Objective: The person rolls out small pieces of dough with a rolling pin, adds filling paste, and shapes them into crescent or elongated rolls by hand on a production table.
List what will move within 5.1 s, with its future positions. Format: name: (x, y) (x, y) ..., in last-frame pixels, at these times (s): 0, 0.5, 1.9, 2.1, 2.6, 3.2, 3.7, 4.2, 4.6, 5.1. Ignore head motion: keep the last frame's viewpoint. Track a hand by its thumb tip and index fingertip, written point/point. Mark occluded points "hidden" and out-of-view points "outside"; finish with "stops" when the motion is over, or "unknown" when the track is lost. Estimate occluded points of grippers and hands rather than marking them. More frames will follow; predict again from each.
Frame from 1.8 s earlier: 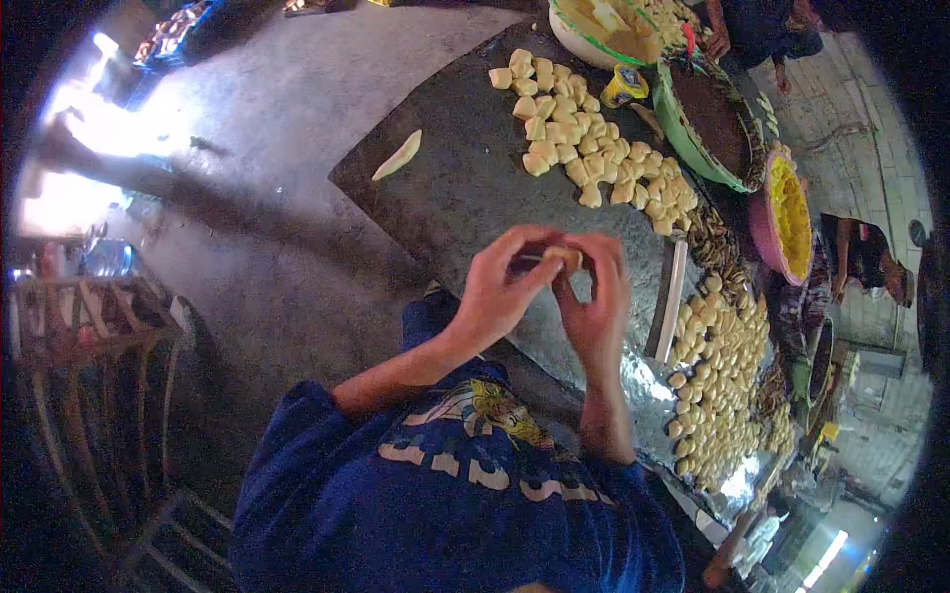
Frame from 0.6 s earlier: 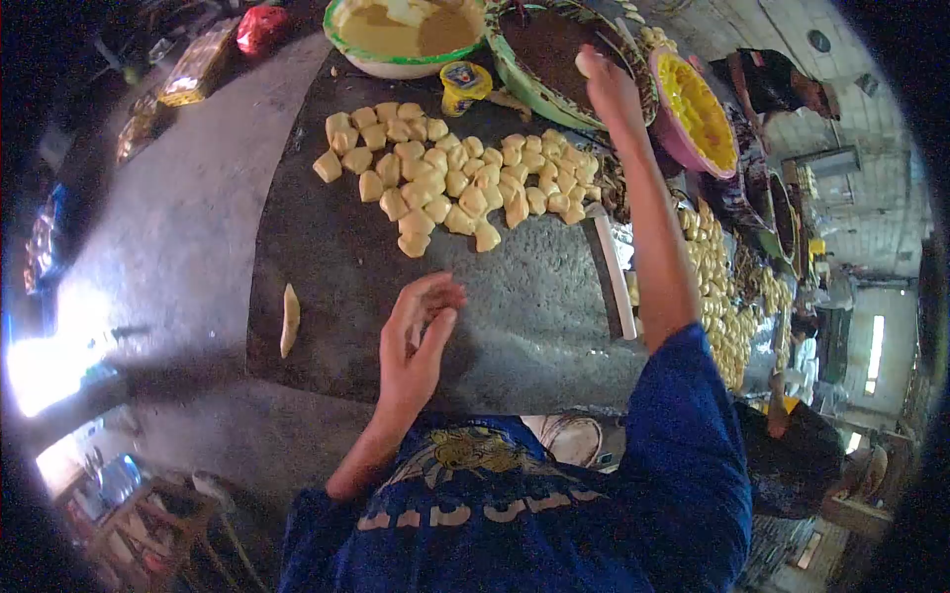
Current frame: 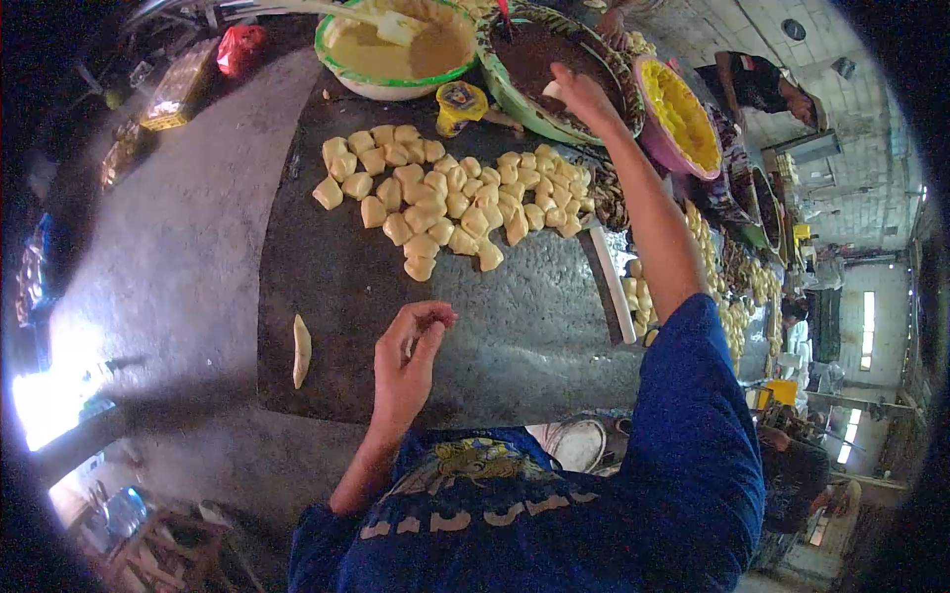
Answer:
pale dough piece: (554, 90) (510, 367) (486, 358) (486, 362) (510, 365) (548, 380) (567, 399) (550, 388) (575, 419) (579, 429)
brown banana slice: hidden hidden hidden hidden (593, 219) (572, 395) hidden hidden hidden hidden
left hand: (437, 326)/(446, 311) (503, 368)/(513, 356) (477, 356)/(488, 338) (479, 359)/(490, 340) (502, 368)/(517, 347) (542, 390)/(557, 367) (577, 407)/(579, 389) (563, 403)/(560, 392) (591, 432)/(586, 422) (591, 442)/(586, 432)
right hand: (555, 67)/(555, 91) (526, 342)/(510, 355) (618, 195)/(612, 186) (623, 196)/(618, 187) (611, 222)/(614, 214) (585, 400)/(587, 392) (596, 414)/(604, 404) (574, 405)/(575, 393) (606, 430)/(600, 420) (605, 441)/(598, 434)

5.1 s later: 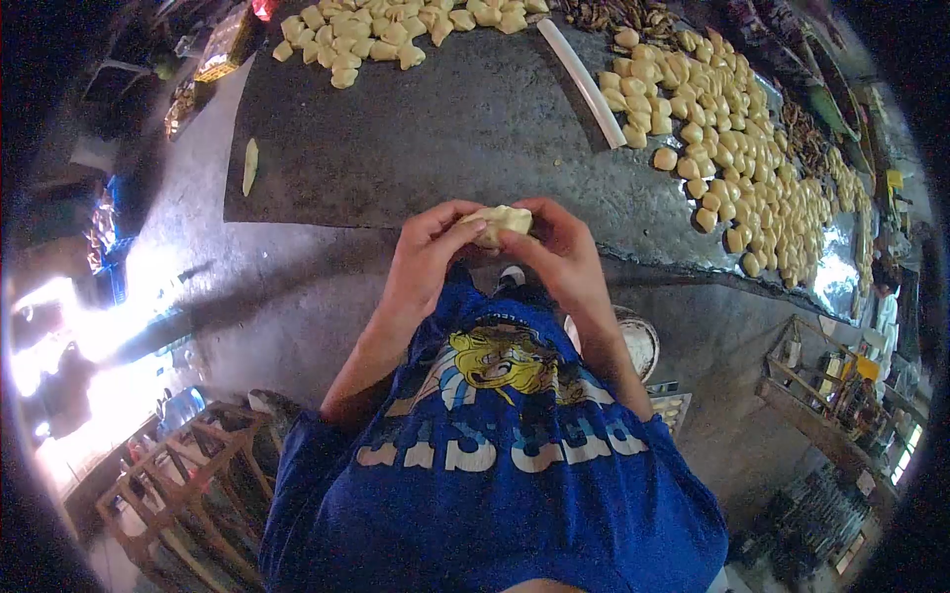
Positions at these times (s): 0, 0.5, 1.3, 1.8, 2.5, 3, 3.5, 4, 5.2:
pale dough piece: (497, 224) (472, 193) (474, 178) stops
white rolling pin: (583, 82) (583, 82) (583, 82) (586, 75) (446, 174) (470, 151) (482, 125) (464, 174) (463, 174)
left hand: (484, 223)/(489, 215) (445, 179)/(452, 175) (448, 203)/(443, 160) (446, 211)/(431, 166) (424, 194)/(419, 147) (446, 129)/(433, 85) (454, 76)/(436, 33) (428, 184)/(423, 148) (416, 187)/(419, 149)
right hand: (504, 221)/(504, 218) (484, 185)/(483, 178) (504, 203)/(505, 175) (579, 96)/(595, 82) (499, 195)/(485, 161) (496, 131)/(511, 93) (517, 131)/(509, 96) (517, 209)/(516, 165) (525, 195)/(509, 159)

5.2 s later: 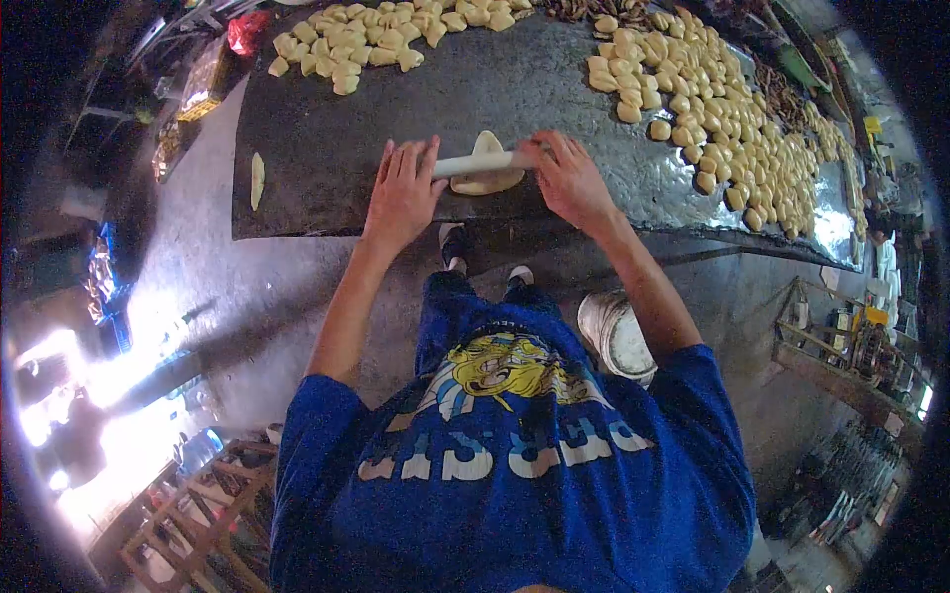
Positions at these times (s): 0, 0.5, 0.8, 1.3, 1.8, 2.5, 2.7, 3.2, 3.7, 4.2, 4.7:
pale dough piece: (487, 175) (487, 175) (487, 175) (487, 175) (484, 165) (485, 110) (479, 111) (289, 121) (279, 178) stops
pale dough piece: (278, 67) (278, 67) (278, 67) (278, 67) (278, 67) (278, 67) (278, 67) (278, 67) (278, 67) (275, 71) (345, 143)
white rolling pin: (475, 165) (479, 185) (479, 186) (560, 124) (583, 81) stops
left hand: (434, 178)/(434, 140) (438, 200)/(438, 174) (438, 206)/(440, 182) (456, 214)/(449, 181) (452, 183)/(443, 166) (421, 39)/(408, 22) (357, 93)/(337, 70) (228, 256)/(206, 245) (278, 205)/(258, 196) (254, 213)/(237, 202) (338, 162)/(333, 148)
right hand: (541, 174)/(521, 141) (551, 193)/(530, 163) (550, 195)/(532, 168) (611, 170)/(614, 145) (516, 179)/(515, 162) (522, 65)/(531, 57) (488, 107)/(481, 86) (268, 126)/(272, 114) (306, 122)/(309, 113) (275, 69)/(268, 66) (339, 151)/(333, 130)

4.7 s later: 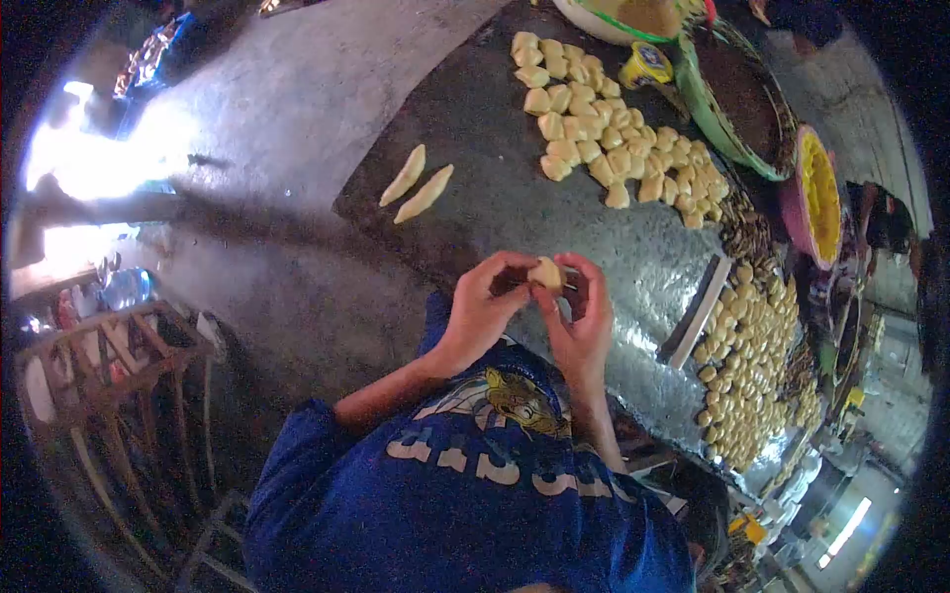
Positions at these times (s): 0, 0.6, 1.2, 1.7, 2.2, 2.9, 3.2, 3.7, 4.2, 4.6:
pale dough piece: (546, 274) (660, 415) (687, 348) (808, 166) (726, 100) (595, 305) (597, 337) (611, 323) (608, 297) (631, 327)
brown banana slice: hidden hidden hidden hidden hidden hidden hidden hidden (761, 262) (682, 328)
left hand: (531, 290)/(531, 265) (679, 436)/(687, 424) (701, 389)/(717, 346) (615, 271)/(629, 223) (561, 239)/(579, 207) (580, 291)/(595, 299) (600, 318)/(605, 321) (610, 301)/(623, 304) (604, 276)/(616, 280) (627, 307)/(634, 303)
right hand: (545, 289)/(555, 266) (666, 422)/(659, 413) (693, 367)/(688, 355) (830, 182)/(820, 158) (723, 72)/(721, 84) (614, 300)/(596, 302) (618, 344)/(602, 337) (756, 275)/(757, 271) (766, 258)/(770, 256) (698, 336)/(697, 327)

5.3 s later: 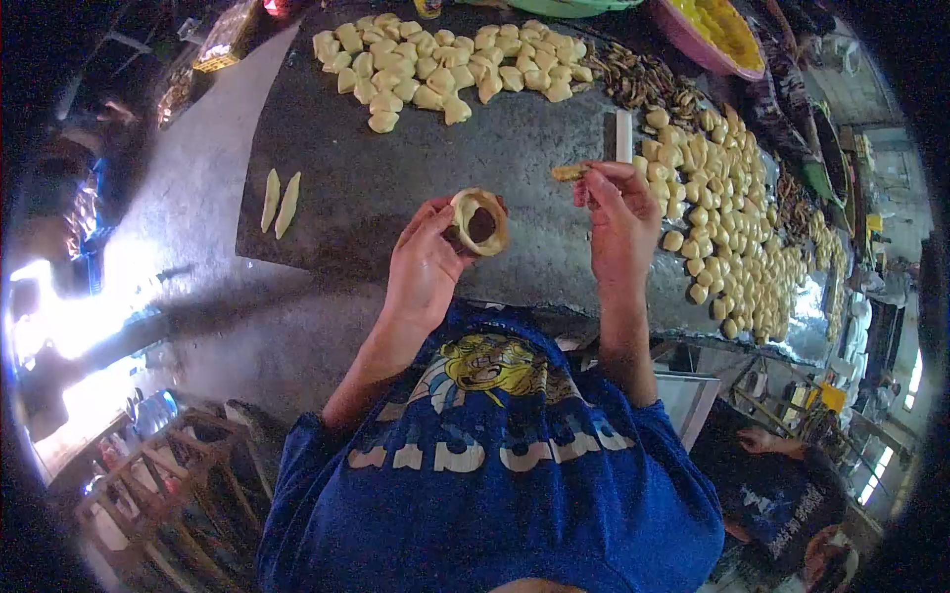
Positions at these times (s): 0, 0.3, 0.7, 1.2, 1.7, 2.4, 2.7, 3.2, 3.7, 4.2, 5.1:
pale dough piece: (479, 222) (488, 210) (483, 183) (484, 204) (485, 206) (459, 224) (486, 251) (489, 233) (483, 229) stops
white rolling pin: (623, 139) (623, 139) (623, 139) (623, 139) (623, 139) (623, 139) (623, 139) (623, 139) (623, 139) (620, 168) (487, 199)
brown banana slice: (568, 172) (480, 195) (479, 193) (477, 191) hidden hidden hidden hidden hidden hidden hidden
small brown filling scrap: hidden hidden hidden hidden hidden (422, 249) hidden hidden hidden (438, 265) (326, 98)
left hand: (445, 206)/(460, 196) (439, 188)/(465, 178) (435, 186)/(464, 176) (443, 182)/(464, 173) (476, 198)/(482, 189) (435, 208)/(446, 206) (462, 252)/(470, 244) (461, 231)/(460, 217) (455, 262)/(456, 222) (426, 273)/(430, 258) (325, 134)/(327, 116)
right hand: (579, 184)/(585, 171) (497, 207)/(504, 188) (479, 223)/(468, 194) (571, 136)/(575, 110) (494, 219)/(496, 197) (472, 217)/(473, 214) (516, 257)/(516, 244) (531, 245)/(535, 238) (512, 265)/(510, 233) (607, 200)/(630, 183) (531, 256)/(533, 223)

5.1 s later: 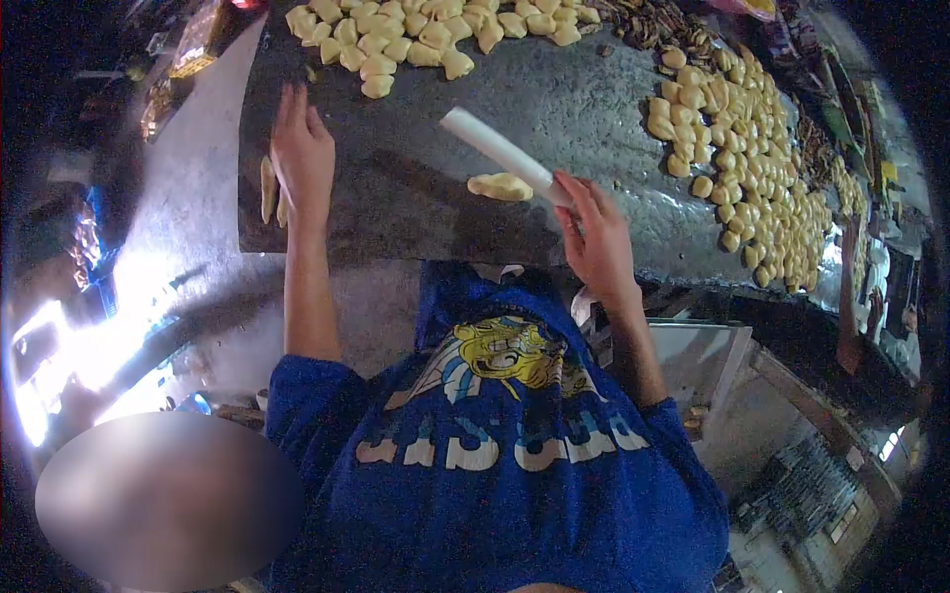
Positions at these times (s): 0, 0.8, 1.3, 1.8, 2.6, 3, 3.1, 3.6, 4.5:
white rolling pin: (508, 156) (497, 167) (512, 125) (504, 168) (498, 189) (493, 207) (494, 208) (495, 210) (593, 171)
left hand: (313, 110)/(312, 90) (474, 154)/(457, 107) (490, 68)/(469, 20) (462, 153)/(453, 113) (455, 194)/(456, 156) (452, 216)/(453, 192) (453, 220)/(454, 196) (448, 222)/(457, 199) (470, 218)/(464, 205)
right hand: (560, 213)/(559, 177) (525, 159)/(538, 119) (538, 80)/(552, 46) (546, 197)/(550, 160) (553, 202)/(545, 169) (560, 221)/(542, 191) (562, 222)/(542, 193) (562, 226)/(543, 199) (536, 213)/(533, 199)

